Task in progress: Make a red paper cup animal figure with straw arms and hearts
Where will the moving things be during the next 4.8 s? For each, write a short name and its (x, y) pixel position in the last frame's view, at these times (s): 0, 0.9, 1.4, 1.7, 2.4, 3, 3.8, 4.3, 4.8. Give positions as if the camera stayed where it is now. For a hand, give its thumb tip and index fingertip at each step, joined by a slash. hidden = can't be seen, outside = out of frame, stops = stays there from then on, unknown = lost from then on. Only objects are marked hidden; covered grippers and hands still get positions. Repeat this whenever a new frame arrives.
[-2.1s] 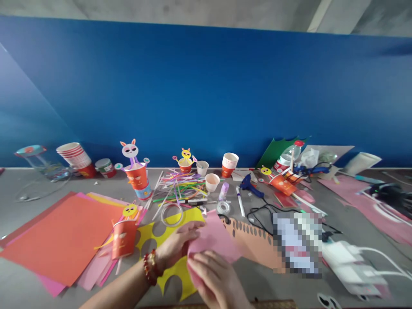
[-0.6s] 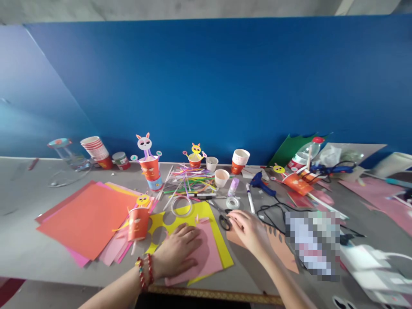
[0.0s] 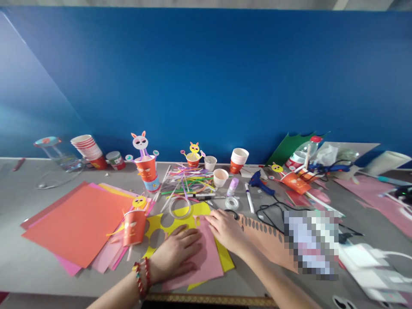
small clear tape roll: (232, 203) (232, 203) (232, 203) (232, 203) (223, 205) (205, 218) stops
left hand: (199, 268)/(206, 247) (157, 237)/(164, 233) (179, 236)/(190, 228) (197, 254)/(206, 237) (195, 251)/(205, 238) (196, 250)/(206, 234) (197, 251)/(205, 235) (196, 253)/(205, 236) (207, 221)/(209, 211)
right hand: (211, 222)/(205, 219) (207, 229)/(204, 217) (206, 230)/(204, 217) (211, 226)/(207, 217) (228, 212)/(223, 209) (214, 224)/(204, 219) (209, 224)/(207, 210) (209, 223)/(207, 210) (212, 226)/(208, 210)

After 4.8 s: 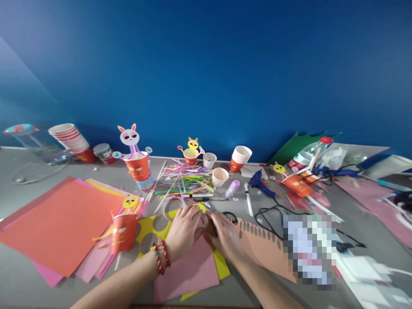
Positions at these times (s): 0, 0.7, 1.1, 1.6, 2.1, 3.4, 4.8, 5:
white marker pen: (214, 200) (204, 197) (212, 198) (213, 203) (215, 208) (219, 221) (230, 228) (240, 237)
black pen cap: (205, 200) (197, 196) (205, 194) (207, 197) (207, 204) (210, 216) (207, 205) (207, 205)
left hand: (203, 226)/(205, 215) (202, 227)/(204, 217) (201, 228)/(205, 217) (202, 228)/(205, 217) (201, 227)/(204, 215) (211, 209)/(202, 224) (194, 198)/(195, 195) (197, 214)/(199, 203)
right hand: (208, 229)/(204, 213) (204, 199)/(202, 199) (211, 198)/(208, 196) (213, 201)/(210, 202) (214, 208)/(210, 207) (220, 223)/(215, 220) (226, 222)/(224, 224) (233, 218)/(227, 217)

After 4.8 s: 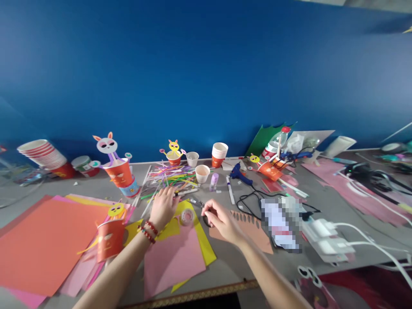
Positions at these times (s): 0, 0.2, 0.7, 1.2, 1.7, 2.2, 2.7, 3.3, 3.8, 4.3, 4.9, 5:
white marker pen: (209, 215) (219, 221) (215, 238) (209, 245) (209, 245) (209, 245) (209, 244) (205, 211) (198, 207) (194, 205) stops
left hand: (179, 195)/(180, 192) (183, 209)/(183, 199) (189, 222)/(188, 207) (190, 222)/(189, 208) (189, 222)/(188, 209) (187, 222)/(187, 207) (188, 221)/(188, 207) (187, 222)/(187, 208) stops
right hand: (207, 210)/(205, 213) (212, 205)/(208, 206) (202, 221)/(196, 219) (199, 226)/(195, 229) (200, 224)/(196, 228) (199, 225)/(196, 228) (199, 225)/(195, 229) (194, 212)/(194, 212) (190, 209)/(190, 213) stops

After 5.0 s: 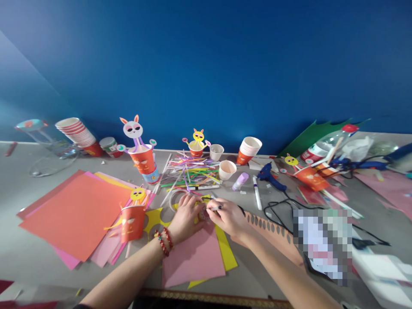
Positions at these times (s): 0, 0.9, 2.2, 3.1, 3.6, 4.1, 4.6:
white marker pen: (215, 208) (215, 207) (202, 203) (212, 203) (213, 214) (212, 212) (211, 204)

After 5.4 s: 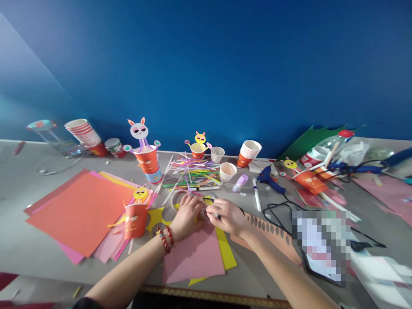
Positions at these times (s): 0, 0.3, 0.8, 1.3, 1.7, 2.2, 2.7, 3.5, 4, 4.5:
small clear tape roll: (204, 213) (204, 213) (207, 212) (208, 211) (206, 216) (208, 224) stops
white marker pen: (214, 215) (214, 215) (227, 198) (241, 218) (244, 235) (239, 231) (225, 227) (221, 224) (223, 219) (218, 213)
left hand: (205, 219)/(209, 208) (207, 220)/(208, 208) (208, 223)/(208, 207) (208, 219)/(208, 205) (207, 222)/(210, 208) (209, 232)/(213, 216) (208, 231)/(214, 215) (206, 232)/(213, 216) (206, 233)/(213, 217) (211, 234)/(211, 220)
right hand: (210, 212)/(209, 218) (209, 212)/(211, 218) (218, 202)/(219, 210) (232, 212)/(224, 208) (234, 227)/(226, 221) (229, 226)/(224, 224) (216, 224)/(215, 228) (213, 221)/(213, 227) (214, 218)/(215, 226) (211, 216)/(213, 223)

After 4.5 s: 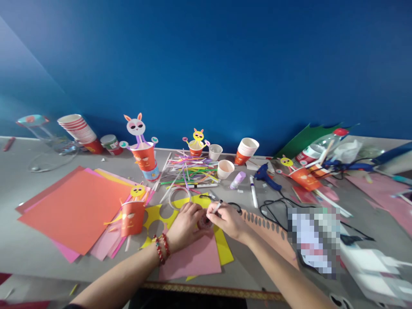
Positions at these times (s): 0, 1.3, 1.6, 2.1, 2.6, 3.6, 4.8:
small clear tape roll: (204, 221) (203, 221) (203, 221) (205, 221) (206, 221) (228, 187) (227, 188)
white marker pen: (216, 209) (215, 231) (208, 228) (204, 207) (242, 215) (249, 226) (258, 213)
left hand: (209, 230)/(209, 216) (202, 228)/(209, 213) (203, 226)/(207, 216) (206, 228)/(206, 218) (207, 229)/(210, 212) (225, 193)/(230, 183) (190, 216)/(197, 211)
right hand: (209, 212)/(210, 220) (209, 223)/(210, 230) (207, 225)/(209, 230) (205, 211)/(207, 219) (234, 208)/(227, 205) (258, 228)/(242, 211) (239, 215)/(238, 211)

